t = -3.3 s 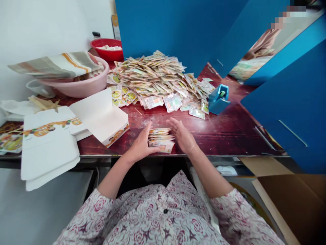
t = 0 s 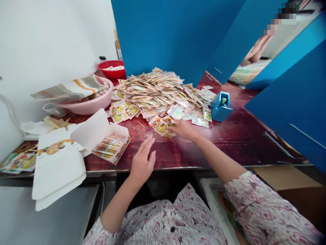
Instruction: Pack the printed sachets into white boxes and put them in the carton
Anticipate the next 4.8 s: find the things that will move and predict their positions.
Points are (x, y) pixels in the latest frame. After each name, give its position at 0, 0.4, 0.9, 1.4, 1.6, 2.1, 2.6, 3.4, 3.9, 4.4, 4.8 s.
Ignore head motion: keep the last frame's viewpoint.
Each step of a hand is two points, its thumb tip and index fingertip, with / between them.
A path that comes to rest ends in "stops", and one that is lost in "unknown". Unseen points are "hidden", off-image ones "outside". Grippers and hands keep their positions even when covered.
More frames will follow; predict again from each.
stack of printed sachets: (163, 125) (164, 144) (166, 143) (165, 151) (166, 150) (163, 149) (165, 148) (166, 152) stops
left hand: (153, 151)/(155, 138) (155, 148)/(156, 141) (162, 152)/(162, 153) (160, 155)/(162, 153) (160, 154)/(160, 144) (162, 152)/(163, 143) (160, 150)/(163, 146) (161, 153)/(164, 150) (163, 155)/(165, 157) (162, 154)/(165, 147) (162, 154)/(164, 145)
right hand: (166, 128)/(164, 127) (166, 145)/(162, 142) (163, 145)/(162, 144) (167, 144)/(169, 152) (168, 146)/(169, 153) (170, 135)/(162, 138) (175, 115)/(177, 110) (178, 132)/(177, 129) (178, 127)/(177, 131) (208, 116)/(204, 112) (199, 120)/(195, 120)

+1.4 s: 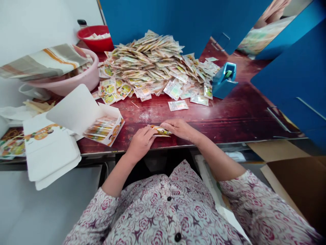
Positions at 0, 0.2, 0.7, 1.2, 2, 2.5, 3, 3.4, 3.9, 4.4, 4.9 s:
left hand: (155, 136)/(157, 133) (155, 134)/(155, 124) (157, 132)/(159, 123) (156, 131)/(159, 126) (157, 134)/(159, 131) (159, 135)/(160, 137) (158, 134)/(161, 128) (158, 135)/(159, 125) (158, 136)/(162, 135) (158, 136)/(164, 129) (157, 139)/(163, 133)
right hand: (162, 124)/(165, 132) (163, 126)/(165, 133) (165, 114)/(158, 119) (173, 93)/(175, 87) (175, 112)/(174, 108) (175, 105)/(174, 110) (209, 92)/(205, 88) (199, 98)/(194, 98) (162, 113)/(162, 120) (184, 81)/(181, 75) (181, 122)/(177, 114)

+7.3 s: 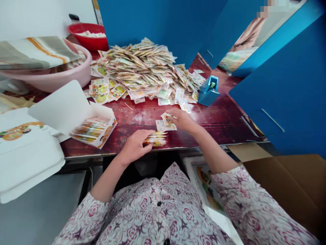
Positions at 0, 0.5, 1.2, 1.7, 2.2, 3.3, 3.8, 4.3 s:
white printed box with lid: (93, 126) (93, 126) (93, 126) (93, 126) (93, 126) (93, 126) (93, 126) (115, 131)
stack of printed sachets: (90, 129) (90, 129) (90, 129) (90, 129) (90, 129) (90, 129) (90, 129) (114, 135)
stack of printed sachets: (156, 139) (156, 139) (156, 140) (156, 138) (156, 138) (155, 135) (149, 131) (108, 111)
single printed sachet: (169, 119) (165, 123) (169, 120) (150, 127) hidden hidden hidden hidden
left hand: (151, 143)/(155, 132) (151, 143)/(156, 135) (151, 144)/(155, 133) (151, 142)/(153, 133) (151, 143)/(155, 129) (152, 143)/(149, 121) (96, 140)/(51, 123) (94, 121)/(98, 114)
right hand: (166, 119)/(163, 117) (166, 123)/(165, 121) (170, 121)/(170, 117) (152, 127)/(151, 128) (177, 108)/(179, 104) (156, 125)/(150, 127) (150, 138)/(147, 126) (103, 124)/(106, 105)

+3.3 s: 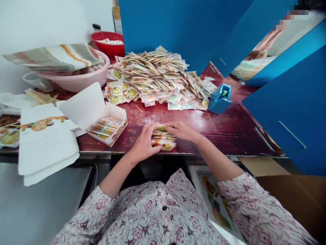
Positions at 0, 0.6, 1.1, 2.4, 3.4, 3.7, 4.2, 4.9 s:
white printed box with lid: (107, 125) (107, 125) (126, 130) (139, 128) (143, 130) stops
stack of printed sachets: (105, 127) (105, 127) (126, 134) hidden hidden hidden hidden hidden
stack of printed sachets: (164, 138) (158, 134) (123, 112) (138, 129) (143, 130) stops
left hand: (161, 146)/(159, 124) (112, 137)/(81, 118) (109, 119)/(113, 113) (115, 116)/(124, 110) (131, 119)/(131, 116) (131, 119)/(131, 116) (130, 119)/(131, 117) (130, 122)/(131, 119)
right hand: (165, 128)/(159, 130) (158, 141)/(156, 129) (117, 123)/(121, 106) (151, 109)/(148, 103) (158, 132)/(156, 130) (162, 130)/(159, 124) (158, 122)/(153, 121) (150, 121)/(151, 117)

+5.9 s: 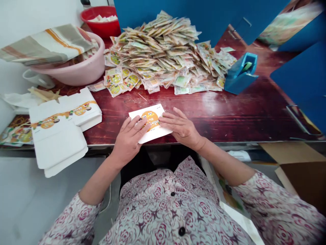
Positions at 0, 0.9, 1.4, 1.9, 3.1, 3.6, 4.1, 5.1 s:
white printed box with lid: (150, 123) (149, 121) (150, 122) (150, 122) (162, 110) (163, 109) (162, 111) (160, 113)
left hand: (141, 135)/(153, 124) (149, 136)/(153, 124) (140, 137)/(148, 125) (142, 142)/(142, 138) (166, 122)/(173, 120) (167, 122)/(173, 120) (167, 122)/(171, 118) (157, 117)/(161, 109)
right hand: (168, 126)/(156, 126) (161, 130)/(153, 124) (166, 123)/(164, 124) (169, 131)/(164, 128) unknown

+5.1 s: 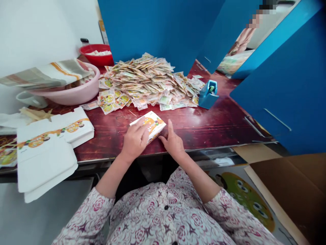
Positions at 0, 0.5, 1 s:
white printed box with lid: (149, 127) (165, 131) outside
left hand: (146, 129)/(149, 123) (163, 132)/(153, 114) (207, 136)/(203, 118)

